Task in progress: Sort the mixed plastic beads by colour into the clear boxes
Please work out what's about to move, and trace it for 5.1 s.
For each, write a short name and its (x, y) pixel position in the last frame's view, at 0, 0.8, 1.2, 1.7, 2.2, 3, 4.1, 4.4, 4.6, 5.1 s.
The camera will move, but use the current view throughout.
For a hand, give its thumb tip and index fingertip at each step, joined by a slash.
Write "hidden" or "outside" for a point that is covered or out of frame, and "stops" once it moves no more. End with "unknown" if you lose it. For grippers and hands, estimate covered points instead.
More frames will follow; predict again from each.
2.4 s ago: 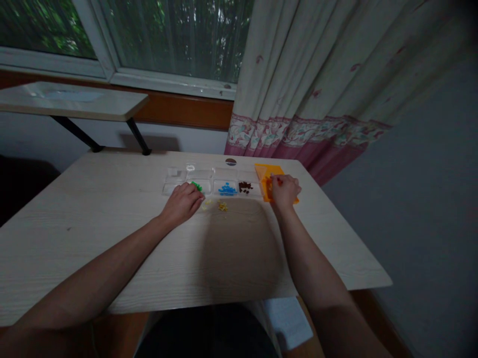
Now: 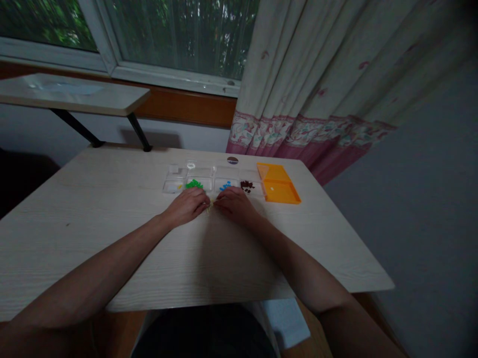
small white bead: hidden (213, 203) (212, 204) (250, 181) (271, 183) (270, 184) hidden hidden hidden hidden
small pale yellow bead: hidden (206, 198) (206, 197) (175, 175) (177, 180) hidden hidden hidden hidden hidden
left hand: (209, 205)/(208, 206) (209, 198)/(206, 201) (208, 197)/(206, 198) (178, 175)/(177, 177) (175, 177)/(172, 181) (195, 186)/(189, 190) (215, 218)/(208, 206) (215, 217)/(204, 210) (214, 215)/(205, 211) (213, 211)/(207, 209)
right hand: (218, 207)/(214, 205) (214, 208)/(212, 206) (214, 207)/(213, 207) (254, 178)/(253, 179) (276, 177)/(275, 179) (272, 179)/(273, 185) (217, 209)/(215, 206) (217, 209)/(213, 208) (216, 209)/(212, 207) (215, 210)/(210, 206)

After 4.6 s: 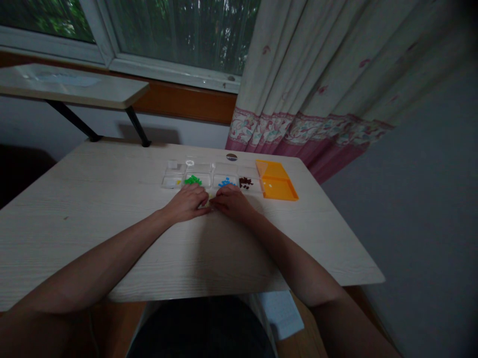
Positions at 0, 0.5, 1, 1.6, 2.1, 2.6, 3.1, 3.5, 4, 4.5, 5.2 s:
small white bead: hidden hidden hidden hidden hidden (211, 200) (211, 200) (232, 183) (270, 178) (269, 182) hidden
left hand: (212, 211)/(203, 206) (211, 206)/(205, 205) (207, 205)/(208, 203) (206, 205)/(207, 202) (209, 203)/(206, 203) (210, 200)/(207, 203) (210, 200)/(208, 203) (209, 197)/(206, 202) (209, 197)/(205, 202) (207, 198)/(205, 202) (213, 215)/(212, 204)
right hand: (214, 205)/(210, 203) (213, 206)/(208, 201) (215, 205)/(212, 205) (214, 208)/(212, 207) (215, 201)/(215, 201) (213, 203)/(212, 201) (211, 202)/(211, 200) (234, 184)/(234, 184) (275, 173)/(274, 175) (277, 175)/(274, 183) (226, 193)/(230, 198)

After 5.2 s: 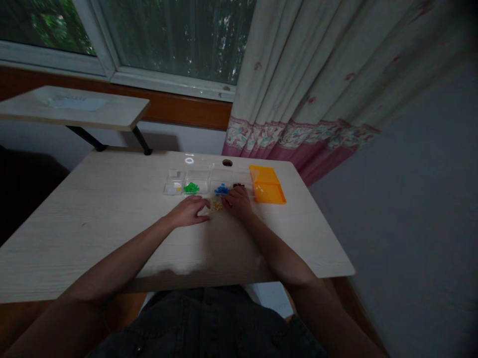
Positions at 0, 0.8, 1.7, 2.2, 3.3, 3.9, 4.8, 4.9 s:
small pale yellow bead: hidden (211, 204) (179, 187) (174, 187) hidden hidden hidden hidden
small white bead: hidden hidden hidden hidden (207, 211) (211, 209) (269, 188) (266, 192)
left hand: (210, 219)/(210, 209) (212, 207)/(209, 206) (175, 187)/(173, 189) (172, 185)/(170, 188) (189, 192)/(188, 194) (202, 203)/(203, 204) (205, 207)/(207, 204) (205, 207)/(206, 205)
right hand: (221, 199)/(225, 203) (222, 197)/(225, 201) (225, 198)/(223, 199) (220, 208)/(218, 208) (210, 215)/(207, 212) (213, 209)/(213, 209) (274, 188)/(272, 188) (272, 190)/(270, 190)

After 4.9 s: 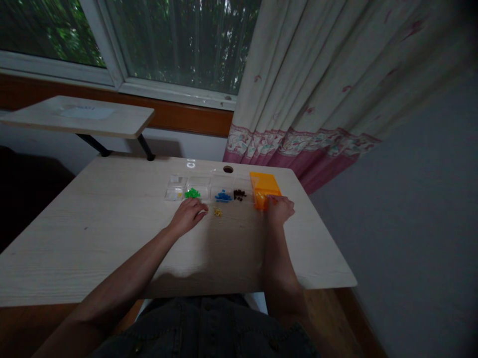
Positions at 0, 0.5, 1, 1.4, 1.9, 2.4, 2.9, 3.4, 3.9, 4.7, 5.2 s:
small pale yellow bead: (205, 211) (204, 210) (177, 190) (172, 188) (171, 189) hidden hidden hidden hidden hidden hidden
left hand: (206, 213)/(207, 211) (206, 212)/(205, 212) (178, 191)/(178, 191) (170, 189)/(169, 189) (169, 189)/(169, 188) (196, 203)/(197, 202) (206, 213)/(210, 207) (208, 215)/(210, 208) stops
right hand: (272, 196)/(271, 197) (259, 191)/(257, 192) (229, 201)/(226, 201) (227, 203)/(224, 203) (226, 203)/(224, 203) (224, 205)/(221, 205) (217, 211)/(215, 208) (222, 212)/(217, 210) (222, 213)/(217, 212) (221, 213)/(219, 213) (220, 218)/(219, 217)

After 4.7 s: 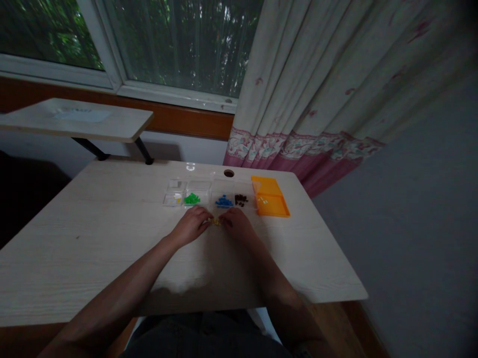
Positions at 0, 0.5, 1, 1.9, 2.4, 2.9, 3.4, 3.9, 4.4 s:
left hand: (210, 222)/(213, 219) (210, 223)/(211, 217) (209, 223)/(212, 218) (207, 221)/(210, 218) (208, 221)/(213, 217) (208, 222)/(211, 218) (207, 221)/(210, 219) (207, 219)/(207, 219) (205, 211)/(205, 215)

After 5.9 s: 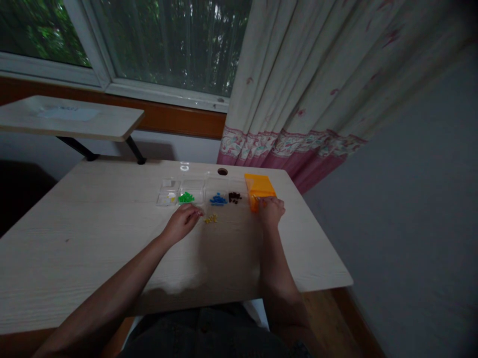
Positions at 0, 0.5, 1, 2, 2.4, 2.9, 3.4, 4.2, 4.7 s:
left hand: (200, 214)/(203, 215) (202, 219)/(204, 218) (204, 224)/(205, 219) (206, 222)/(205, 220) (205, 220)/(204, 220) (203, 215)/(203, 219) (202, 225)/(200, 221) (204, 221)/(202, 222) (203, 214)/(200, 219)
right hand: (262, 198)/(260, 199) (251, 195)/(248, 194) (214, 215)/(213, 215) (211, 218)/(210, 218) (211, 217)/(210, 217) (213, 218)/(210, 217) (213, 223)/(210, 221) (212, 223)/(209, 222) (207, 220)/(204, 217)

